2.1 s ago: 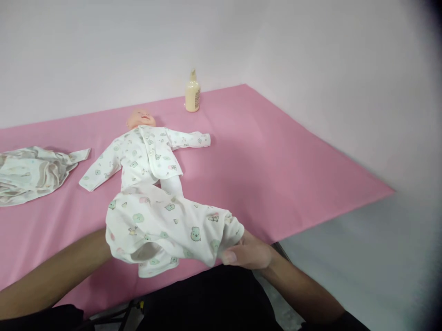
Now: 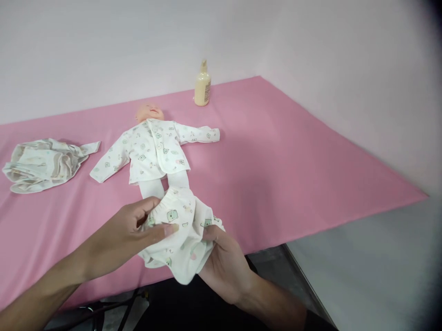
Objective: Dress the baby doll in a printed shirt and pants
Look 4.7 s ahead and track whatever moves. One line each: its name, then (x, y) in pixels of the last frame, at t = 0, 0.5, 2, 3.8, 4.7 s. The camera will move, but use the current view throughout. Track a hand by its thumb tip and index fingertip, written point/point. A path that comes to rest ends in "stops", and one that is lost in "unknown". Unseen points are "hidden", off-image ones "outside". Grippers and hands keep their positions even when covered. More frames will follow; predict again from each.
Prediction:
white printed baby pants: (181, 234) (182, 242) (171, 259) (186, 229) (195, 220)
left hand: (178, 222)/(174, 217) (179, 266)/(177, 254) (188, 213)/(195, 211) (189, 197)/(201, 197) (191, 230)/(204, 197)
right hand: (197, 231)/(179, 204) (191, 239)/(180, 216) (187, 246)/(175, 250) unknown

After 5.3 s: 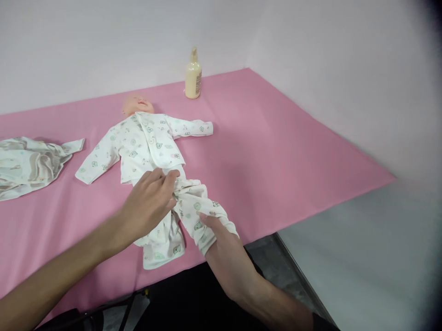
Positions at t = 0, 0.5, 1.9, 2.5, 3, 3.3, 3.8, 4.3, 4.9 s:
white printed baby pants: (181, 211) (176, 205) (171, 213) (168, 205) (166, 208) (167, 212) (167, 215) (166, 211) (165, 205)
baby doll: (148, 148) (149, 148) (139, 144) stops
white printed baby shirt: (148, 144) (148, 144) (148, 144) (148, 144) (148, 144) (148, 144) (148, 144) (142, 139) (143, 135)
left hand: (167, 193)/(177, 182) (158, 175)/(165, 161) (134, 200)/(134, 204) (109, 169)/(109, 170) (126, 161)/(132, 166) (130, 165)/(131, 150) (138, 183)/(138, 164) (125, 156)/(125, 158) (131, 158)/(135, 156)
right hand: (202, 210)/(194, 197) (197, 228)/(194, 206) (190, 182)/(192, 183) (185, 156)/(192, 157) (160, 157)/(163, 161) (168, 169)/(167, 165) (167, 170)/(166, 168) (150, 174)/(156, 174) (156, 137)/(159, 141)

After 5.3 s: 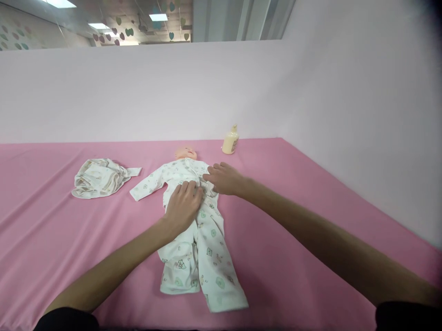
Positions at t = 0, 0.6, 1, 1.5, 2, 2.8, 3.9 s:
left hand: (197, 198)/(199, 194) (201, 189)/(200, 187) (200, 187)/(195, 187) (195, 182)/(192, 183) (196, 184)/(196, 177) (178, 175)/(175, 183) (176, 196)/(178, 184)
right hand: (216, 186)/(209, 183) (217, 184)/(213, 187) (217, 177)/(215, 181) (216, 191)/(216, 185) (218, 195)/(215, 190) (188, 184)/(189, 180) (186, 193)/(183, 197)

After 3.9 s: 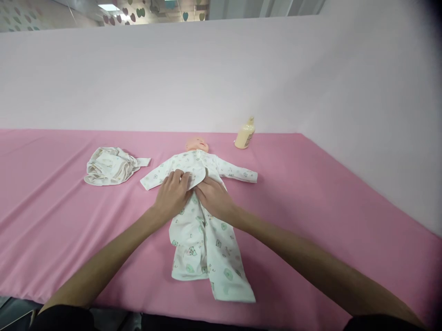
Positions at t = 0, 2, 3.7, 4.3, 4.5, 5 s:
white printed baby pants: (205, 234) hidden (206, 230) (203, 225) (206, 227) (209, 230)
white printed baby shirt: (197, 166) (193, 172) (198, 167) (205, 165) stops
left hand: (187, 189)/(189, 177) (171, 207)/(176, 208) (222, 178)/(225, 180) (234, 175)/(233, 179) (232, 176)/(232, 181) (229, 180)/(228, 182)

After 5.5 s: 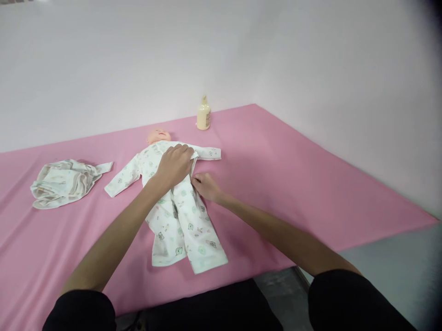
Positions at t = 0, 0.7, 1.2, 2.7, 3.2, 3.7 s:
left hand: (189, 158)/(189, 161) (190, 163)/(190, 165) (190, 185)/(187, 187) (190, 162)/(193, 162) (188, 168)/(189, 170) (187, 167)/(187, 168)
right hand: (193, 179)/(200, 186) (194, 174)/(192, 184) (194, 177)/(191, 177) unknown

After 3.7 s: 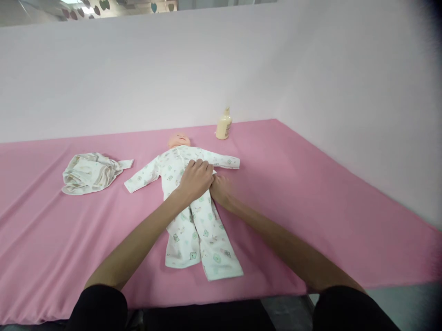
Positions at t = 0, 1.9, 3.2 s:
left hand: (208, 172)/(207, 174) (199, 168)/(201, 171) (202, 173)/(203, 176)
right hand: (212, 181)/(211, 185) (204, 174)/(202, 180) unknown

